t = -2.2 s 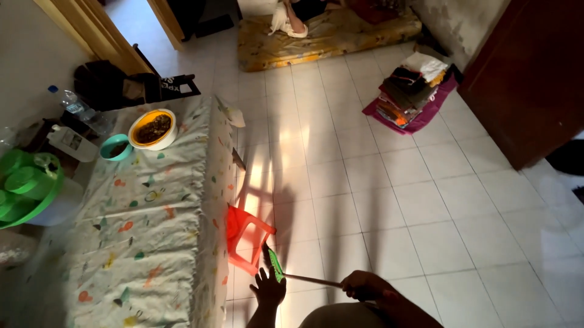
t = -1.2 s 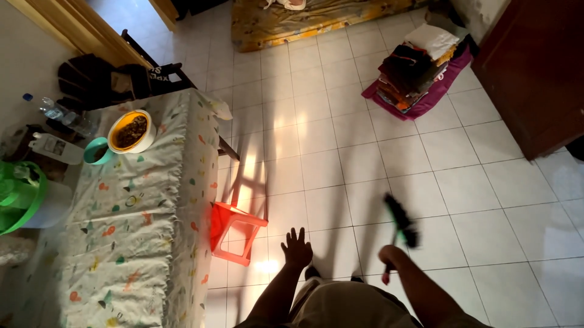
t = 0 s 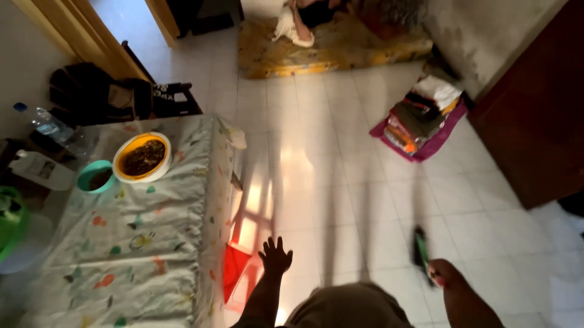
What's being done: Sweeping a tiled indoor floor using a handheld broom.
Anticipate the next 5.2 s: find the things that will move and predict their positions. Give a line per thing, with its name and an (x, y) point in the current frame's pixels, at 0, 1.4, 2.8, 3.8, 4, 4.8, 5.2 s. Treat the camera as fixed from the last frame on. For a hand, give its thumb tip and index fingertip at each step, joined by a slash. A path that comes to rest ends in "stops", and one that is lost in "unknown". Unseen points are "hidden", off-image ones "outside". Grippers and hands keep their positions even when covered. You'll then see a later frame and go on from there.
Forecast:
green broom with black bristles and pink-tipped handle: (425, 259) (452, 198) outside outside outside outside outside
left hand: (292, 251)/(278, 235) (354, 217)/(338, 202) outside/(512, 315) outside outside outside outside
right hand: (416, 264)/(417, 268) (467, 215)/(450, 212) outside outside outside outside outside

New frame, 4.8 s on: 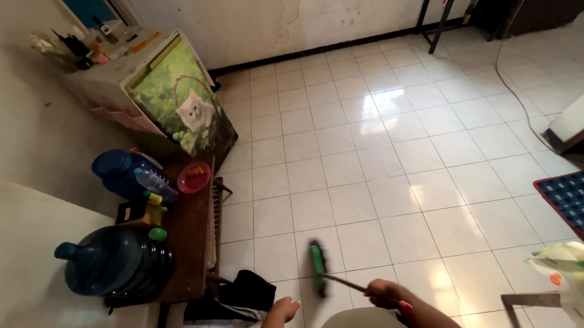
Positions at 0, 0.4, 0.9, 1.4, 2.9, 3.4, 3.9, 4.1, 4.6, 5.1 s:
green broom with black bristles and pink-tipped handle: (345, 282) (367, 253) (478, 207) (391, 216) (362, 151) (387, 143) (420, 112) (374, 120) (319, 97) (399, 82)
left hand: (301, 301)/(291, 297) (331, 265)/(318, 261) (364, 226)/(350, 219) (351, 225)/(337, 220) (334, 148)/(323, 145) (340, 133)/(330, 131) (331, 112)/(322, 111) (318, 109)/(310, 108) (308, 106)/(299, 108) (321, 85)/(312, 87)
right hand: (365, 291)/(365, 295) (390, 256)/(396, 261) (462, 233)/(461, 236) (411, 215)/(412, 219) (384, 156)/(384, 157) (401, 152)/(407, 152) (407, 125)/(411, 124) (373, 129)/(374, 128) (344, 98)/(341, 102) (414, 81)/(417, 77)

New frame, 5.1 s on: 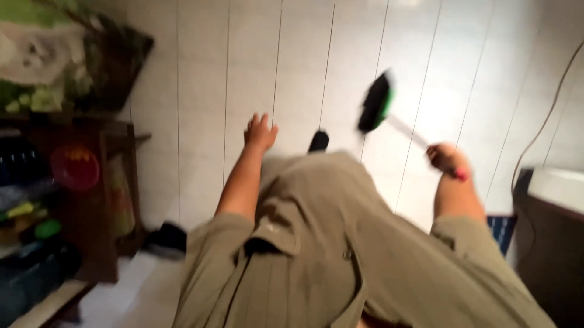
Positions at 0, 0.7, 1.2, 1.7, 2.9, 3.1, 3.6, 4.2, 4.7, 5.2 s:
green broom with black bristles and pink-tipped handle: (407, 132) (324, 95) (304, 27) (431, 55) outside outside outside outside outside outside
left hand: (277, 127)/(266, 114) (266, 70)/(257, 54) (230, 45)/(221, 30) (229, 19)/(215, 8) outside outside outside outside outside outside
right hand: (426, 147)/(433, 149) (334, 114)/(334, 120) (334, 63)/(326, 59) (403, 59)/(402, 59) outside outside outside outside outside outside

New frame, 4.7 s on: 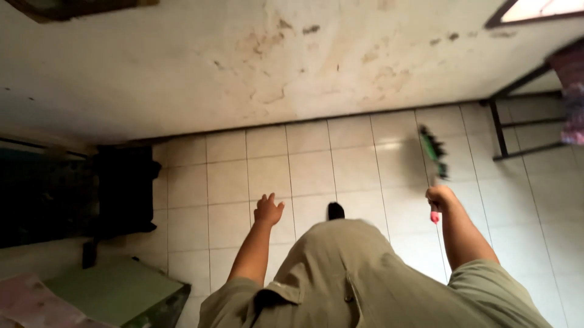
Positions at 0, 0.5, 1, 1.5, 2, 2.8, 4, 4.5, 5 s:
green broom with black bristles and pink-tipped handle: (434, 175) (360, 162) (312, 169) (418, 172) (346, 156) (461, 295) (442, 189) (465, 319) (487, 307)
left hand: (285, 203)/(272, 192) (293, 201)/(279, 194) (296, 184)/(283, 176) (303, 151)/(297, 141) (318, 150)/(314, 142) (392, 190)/(393, 176) (445, 150)/(453, 138) (473, 173)/(483, 163) (486, 225)/(495, 214)
right hand: (429, 195)/(430, 200) (371, 190)/(372, 186) (336, 179)/(343, 183) (411, 193)/(411, 196) (355, 172)/(358, 178) (457, 316)/(457, 318) (435, 214)/(431, 209) (441, 313)/(439, 315) (468, 316)/(468, 322)

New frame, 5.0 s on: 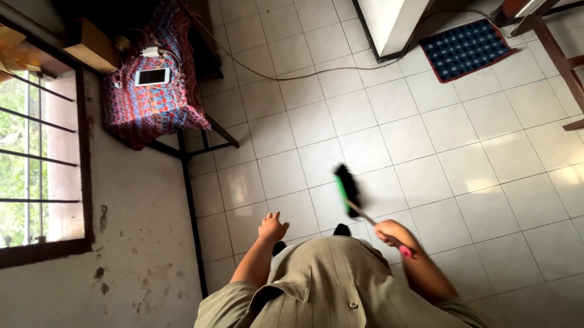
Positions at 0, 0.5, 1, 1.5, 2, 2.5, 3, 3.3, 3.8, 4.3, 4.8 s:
green broom with black bristles and pink-tipped handle: (362, 214) (358, 199) (448, 214) (378, 185) (335, 135) (416, 179) (456, 181) (386, 172) (343, 158) (408, 116) (323, 141)
left hand: (288, 225)/(277, 212) (306, 213)/(293, 195) (328, 185)/(320, 165) (303, 156)/(296, 139) (302, 139)/(298, 121) (338, 143)/(334, 125) (354, 152)/(347, 135) (348, 156)/(340, 139) (316, 162)/(302, 148) (271, 175)/(257, 165) (274, 171)/(258, 162)
right hand: (375, 231)/(379, 234) (383, 218)/(378, 217) (429, 231)/(431, 236) (370, 194)/(370, 197) (356, 157)/(353, 159) (420, 195)/(417, 194) (439, 201)/(440, 205) (393, 190)/(395, 193) (360, 169)/(368, 170) (395, 150)/(399, 151) (339, 148)/(347, 147)

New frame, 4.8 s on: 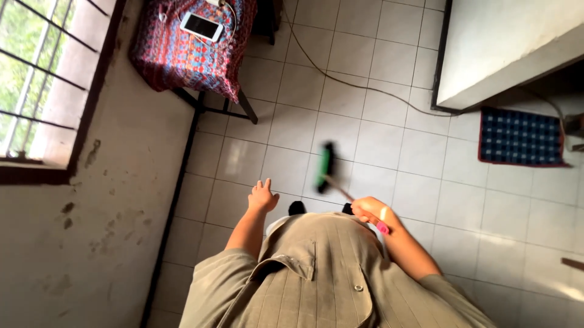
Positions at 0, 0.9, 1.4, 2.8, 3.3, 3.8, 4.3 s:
green broom with black bristles and pink-tipped handle: (340, 189) (375, 136) (302, 173) (253, 254) outside (230, 221) (223, 277)
left hand: (279, 195)/(267, 177) (296, 220)/(277, 210) (259, 241)/(238, 238) outside outside outside outside
right hand: (352, 204)/(360, 208) (390, 157)/(394, 160) (319, 184)/(325, 187) (265, 253)/(267, 253) (235, 306)/(235, 303) (249, 222)/(245, 223) (244, 279)/(246, 278)

